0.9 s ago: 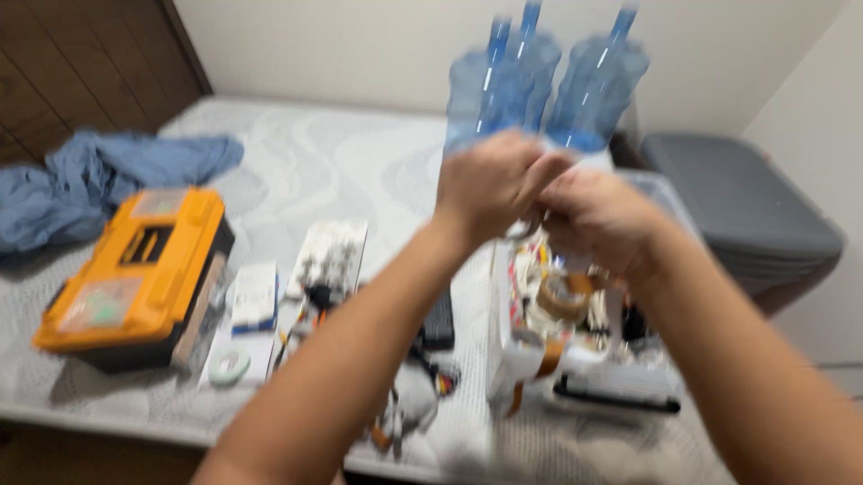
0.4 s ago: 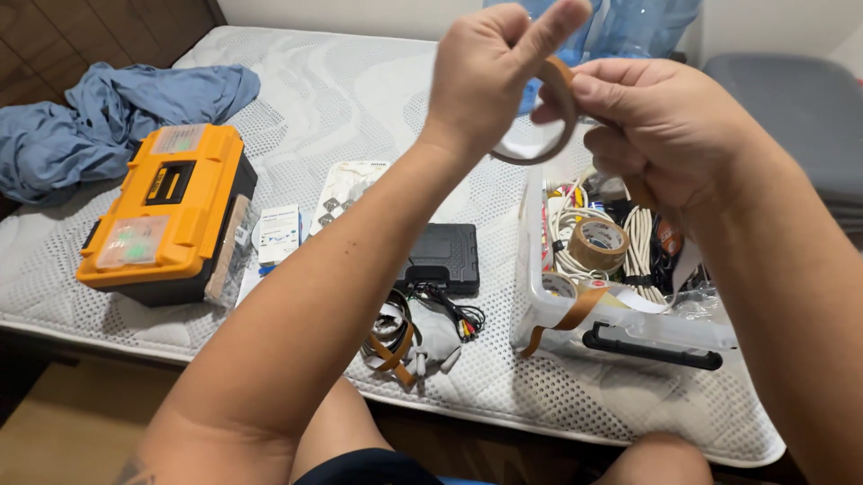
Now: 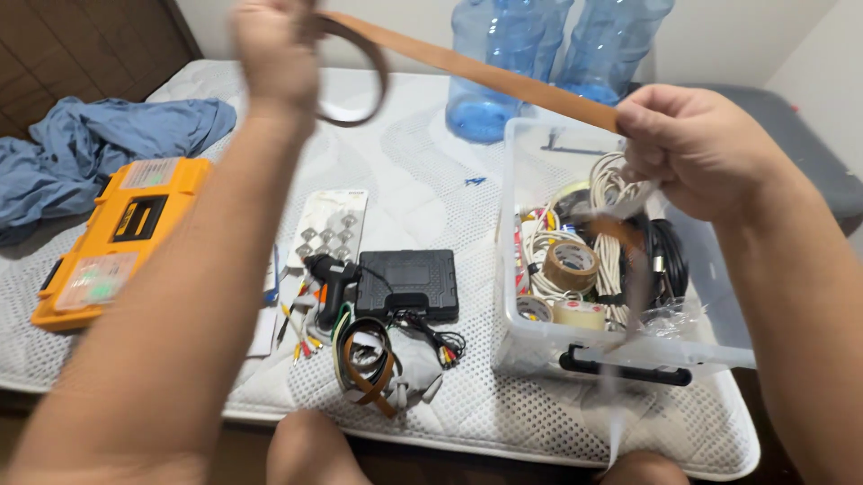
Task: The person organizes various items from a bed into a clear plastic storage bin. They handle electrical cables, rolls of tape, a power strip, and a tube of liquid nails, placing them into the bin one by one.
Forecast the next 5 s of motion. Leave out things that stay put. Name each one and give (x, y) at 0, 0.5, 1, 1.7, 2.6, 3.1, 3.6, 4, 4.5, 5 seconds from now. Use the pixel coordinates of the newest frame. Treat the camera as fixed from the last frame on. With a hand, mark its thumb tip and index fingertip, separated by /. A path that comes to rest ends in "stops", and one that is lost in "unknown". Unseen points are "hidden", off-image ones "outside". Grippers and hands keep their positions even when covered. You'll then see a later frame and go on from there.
brown edging strip coil: (343, 70) outside (465, 145) (489, 161) (483, 181) (473, 175) (482, 160) (481, 159) (476, 177) (471, 160)
left hand: outside/(305, 29) outside/(205, 0) (487, 63)/(458, 115) (528, 87)/(479, 119) (493, 107)/(476, 145) (499, 103)/(473, 137) (476, 67)/(472, 122) (443, 65)/(465, 127) (478, 93)/(476, 126) (436, 71)/(449, 122)
right hand: (633, 107)/(631, 123) (639, 189)/(636, 187) (508, 103)/(497, 125) (511, 131)/(504, 157) (509, 144)/(505, 175) (507, 149)/(496, 172) (512, 141)/(503, 170) (512, 141)/(503, 173) (506, 144)/(502, 172) (500, 142)/(488, 172)

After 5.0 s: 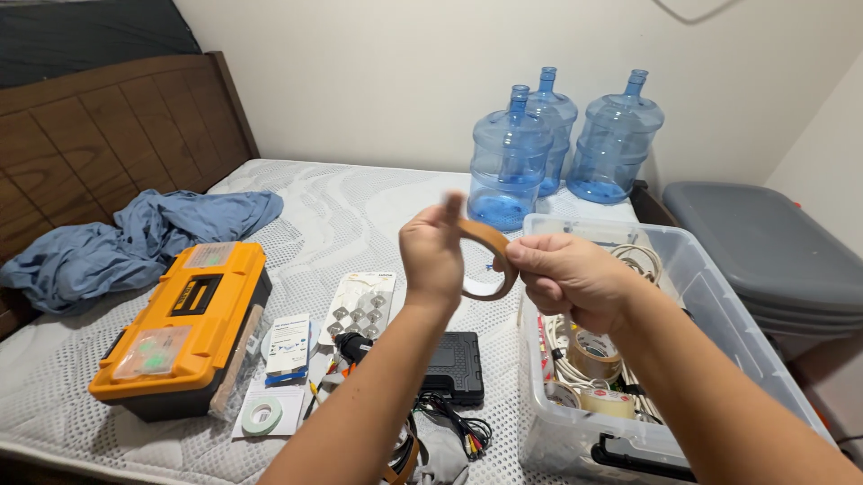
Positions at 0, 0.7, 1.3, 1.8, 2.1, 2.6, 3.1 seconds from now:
brown edging strip coil: (485, 261) (482, 262) (477, 275) (466, 269) (467, 272) (455, 270) (490, 307)
left hand: (460, 200)/(469, 232) (449, 200)/(466, 231) (485, 235)/(477, 252) (431, 211)/(442, 252) (424, 209)/(450, 230) (406, 194)/(429, 234) (248, 298)/(235, 296)
right hand: (508, 248)/(499, 270) (503, 251)/(500, 275) (504, 259)/(496, 271) (496, 248)/(493, 264) (489, 256)/(483, 278) (483, 256)/(474, 279) (508, 308)/(510, 315)

